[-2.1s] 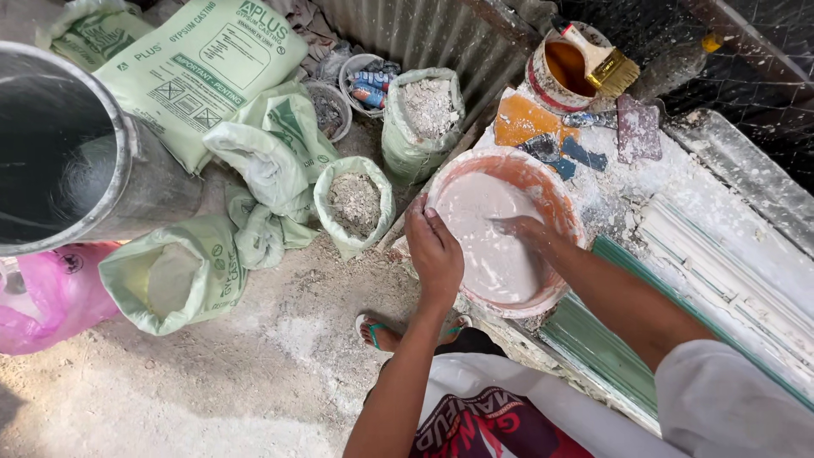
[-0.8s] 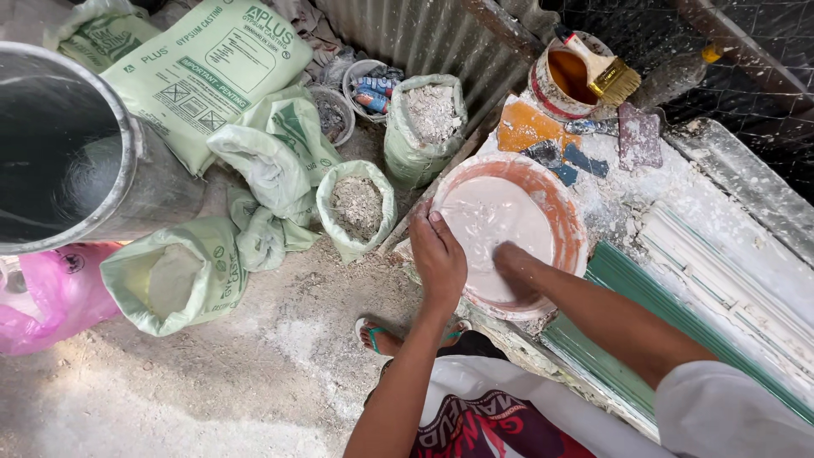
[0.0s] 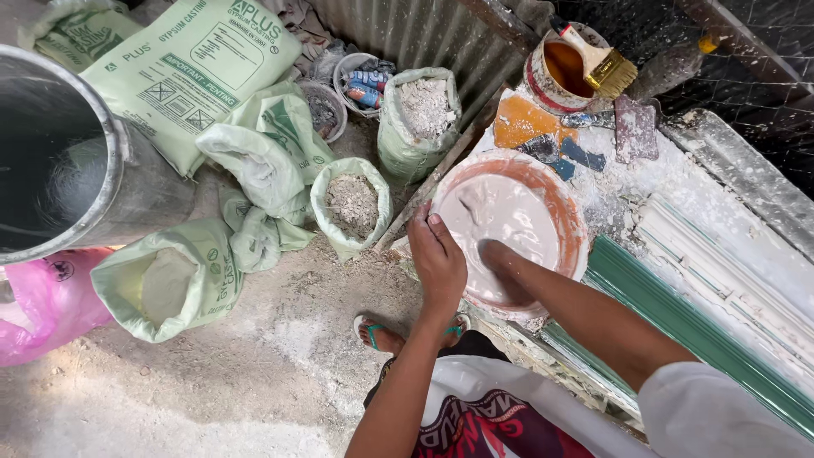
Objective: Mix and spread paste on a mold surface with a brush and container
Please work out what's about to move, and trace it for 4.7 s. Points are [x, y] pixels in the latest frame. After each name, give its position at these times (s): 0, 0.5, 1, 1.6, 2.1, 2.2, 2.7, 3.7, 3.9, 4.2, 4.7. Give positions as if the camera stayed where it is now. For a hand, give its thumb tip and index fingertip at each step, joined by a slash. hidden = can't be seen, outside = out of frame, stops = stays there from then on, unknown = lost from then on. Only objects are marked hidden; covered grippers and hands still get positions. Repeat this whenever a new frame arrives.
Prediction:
left hand: [434, 213]/[430, 199] [435, 216]/[431, 203] [433, 215]/[430, 202] [429, 215]/[423, 202] [425, 217]/[420, 203] [425, 216]/[420, 203] [420, 214]/[416, 201] [418, 218]/[414, 205] [416, 220]/[411, 207] [412, 217]/[408, 205] [404, 212]/[395, 202]
right hand: [476, 254]/[476, 252] [457, 240]/[462, 236] [481, 266]/[488, 266] [495, 259]/[502, 258] [495, 261]/[490, 257] [493, 266]/[492, 264] [479, 260]/[488, 265] [458, 251]/[461, 244] [441, 256]/[449, 253] [453, 263]/[451, 258] [467, 257]/[471, 256]

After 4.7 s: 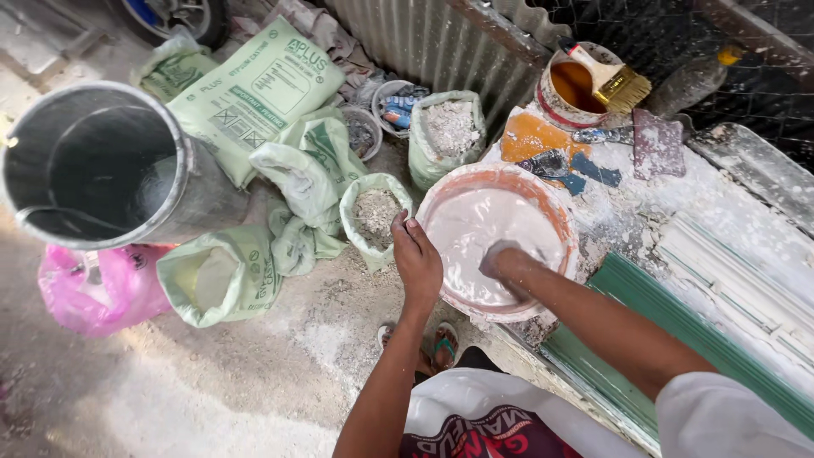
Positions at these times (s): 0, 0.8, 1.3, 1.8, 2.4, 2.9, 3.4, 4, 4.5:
right hand: [486, 273]/[491, 272] [472, 258]/[473, 255] [480, 276]/[482, 273] [506, 264]/[507, 259] [507, 251]/[513, 254] [499, 270]/[507, 270] [524, 269]/[526, 267] [477, 245]/[487, 250] [499, 288]/[506, 291]

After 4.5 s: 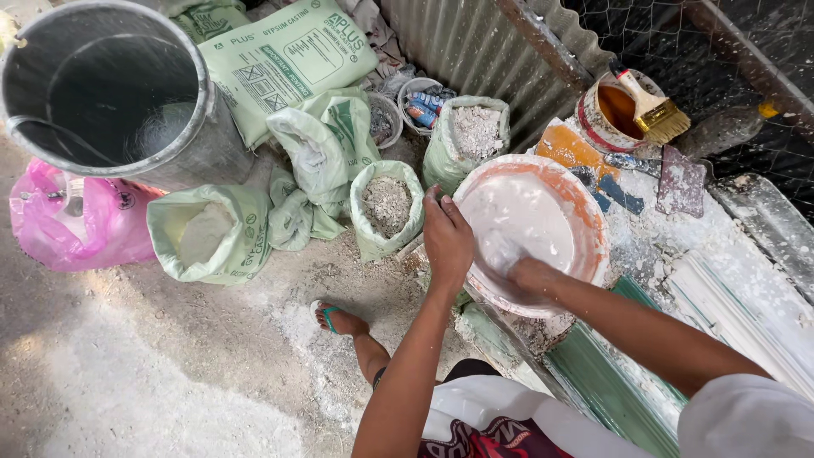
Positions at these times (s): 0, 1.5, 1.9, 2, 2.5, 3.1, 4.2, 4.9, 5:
right hand: [504, 295]/[510, 300] [508, 292]/[513, 293] [526, 260]/[525, 253] [521, 263]/[526, 261] [505, 292]/[513, 292] [509, 289]/[511, 298] [481, 249]/[483, 239] [477, 251]/[463, 229] [489, 249]/[467, 219]

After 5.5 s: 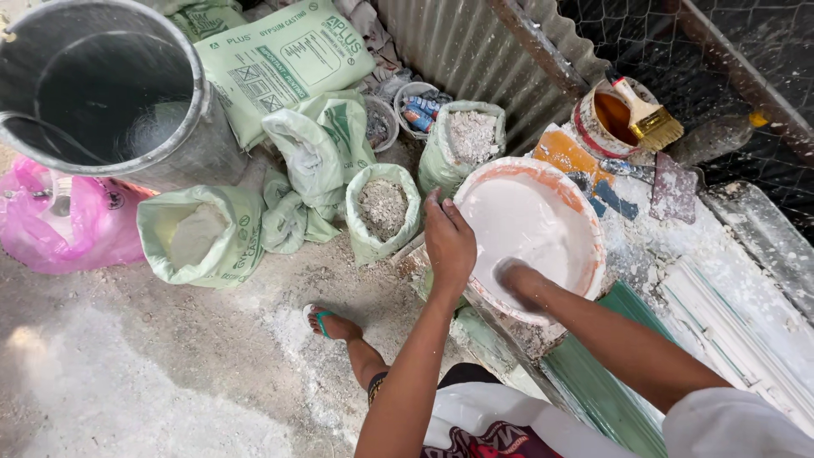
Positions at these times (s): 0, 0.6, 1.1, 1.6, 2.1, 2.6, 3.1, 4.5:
right hand: [500, 290]/[497, 284] [506, 282]/[510, 284] [521, 266]/[524, 265] [510, 285]/[512, 287] [493, 280]/[499, 284] [497, 261]/[494, 242] [501, 295]/[508, 294] [510, 292]/[515, 292]

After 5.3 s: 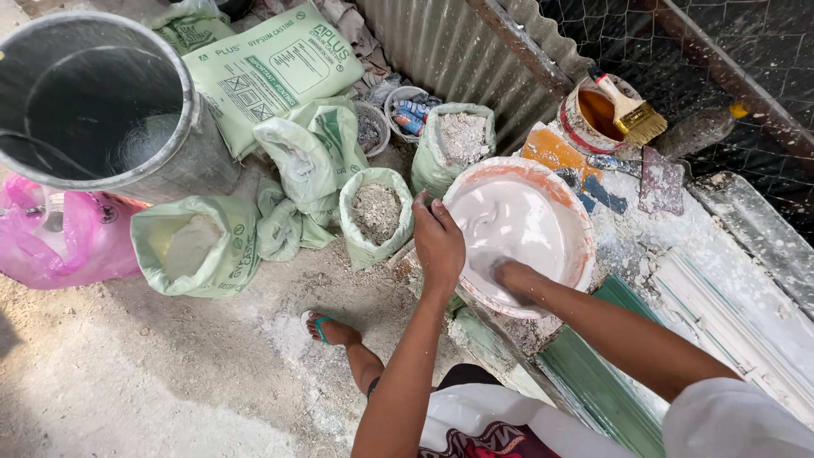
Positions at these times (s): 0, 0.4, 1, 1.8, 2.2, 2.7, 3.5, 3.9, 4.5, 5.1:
left hand: [433, 203]/[426, 193] [432, 201]/[423, 191] [430, 200]/[423, 189] [429, 203]/[423, 191] [429, 202]/[422, 191] [431, 203]/[425, 190] [435, 204]/[433, 192] [439, 206]/[439, 195] [438, 210]/[441, 199] [437, 215]/[437, 204]
right hand: [489, 281]/[495, 284] [483, 251]/[464, 234] [489, 289]/[497, 280] [497, 279]/[501, 283] [485, 241]/[478, 217] [493, 270]/[498, 275] [498, 291]/[502, 292] [494, 290]/[495, 294] [498, 268]/[493, 262] [523, 262]/[525, 266]

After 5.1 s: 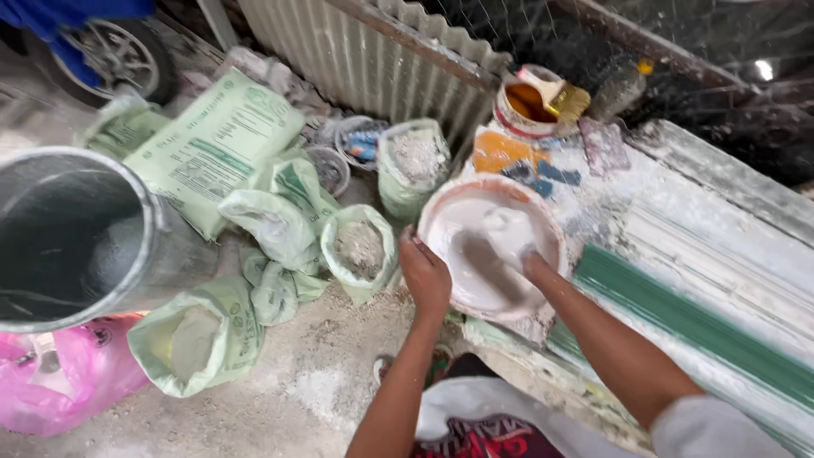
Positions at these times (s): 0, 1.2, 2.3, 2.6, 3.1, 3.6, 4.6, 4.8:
small white plastic scoop container: hidden [517, 232] [511, 227] [511, 234] [597, 264] [562, 241] hidden hidden
left hand: [419, 238]/[416, 227] [498, 342]/[487, 334] [504, 243]/[494, 233] [507, 256]/[486, 246] [590, 266]/[573, 261] [564, 249]/[501, 219] [475, 253]/[452, 230] [463, 239]/[450, 230]
right hand: [510, 245]/[513, 248] [704, 375]/[701, 369] [780, 417]/[771, 405] [781, 438]/[779, 427] [774, 422]/[767, 412] [739, 393]/[731, 383] [728, 407]/[722, 396] [734, 415]/[730, 403]

